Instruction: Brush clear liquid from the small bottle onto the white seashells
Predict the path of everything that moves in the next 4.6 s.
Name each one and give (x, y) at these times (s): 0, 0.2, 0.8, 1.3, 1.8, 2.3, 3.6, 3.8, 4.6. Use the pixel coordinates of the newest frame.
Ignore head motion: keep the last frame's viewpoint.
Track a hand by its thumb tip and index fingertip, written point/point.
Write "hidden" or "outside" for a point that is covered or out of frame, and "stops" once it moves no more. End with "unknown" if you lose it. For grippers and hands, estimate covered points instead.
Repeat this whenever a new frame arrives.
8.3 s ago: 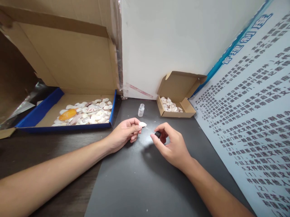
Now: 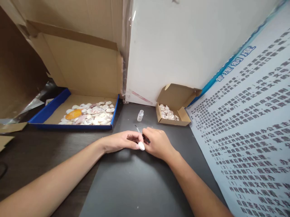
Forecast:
small white seashell: (141, 146) (140, 139) (139, 133) (139, 135) (139, 134) (139, 132) (139, 130) stops
black bottle cap with brush: (143, 137) (154, 133) (156, 141) (156, 137) (155, 142) (156, 141) (154, 138) (156, 138) (153, 137)
left hand: (141, 149)/(140, 146) (140, 141)/(140, 140) (141, 137)/(138, 134) (143, 138)/(140, 137) (141, 136)/(137, 135) (140, 135)/(137, 135) (141, 131)/(138, 134) (142, 131)/(137, 134) (141, 130)/(136, 132)
right hand: (142, 138)/(147, 141) (148, 132)/(157, 139) (149, 139)/(160, 146) (150, 136)/(160, 144) (149, 139)/(160, 146) (149, 139)/(160, 146) (149, 136)/(158, 144) (150, 136)/(158, 144) (147, 135)/(155, 141)

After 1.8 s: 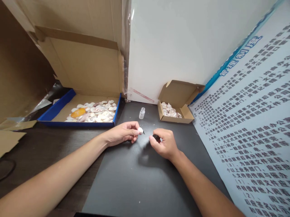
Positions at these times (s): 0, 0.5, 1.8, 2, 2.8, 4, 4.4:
black bottle cap with brush: (156, 138) (157, 137) (156, 134) (158, 134) (154, 134) (155, 133) (155, 131)
left hand: (142, 133)/(139, 132) (142, 132)/(138, 132) (142, 127)/(139, 131) (143, 127)/(138, 131) (142, 127)/(138, 129) (144, 130)/(139, 133) (144, 131)/(140, 133)
right hand: (151, 135)/(161, 142) (150, 135)/(161, 143) (150, 133)/(160, 141) (152, 133)/(159, 141) (148, 132)/(156, 138) (149, 131)/(158, 138) (150, 131)/(159, 138)

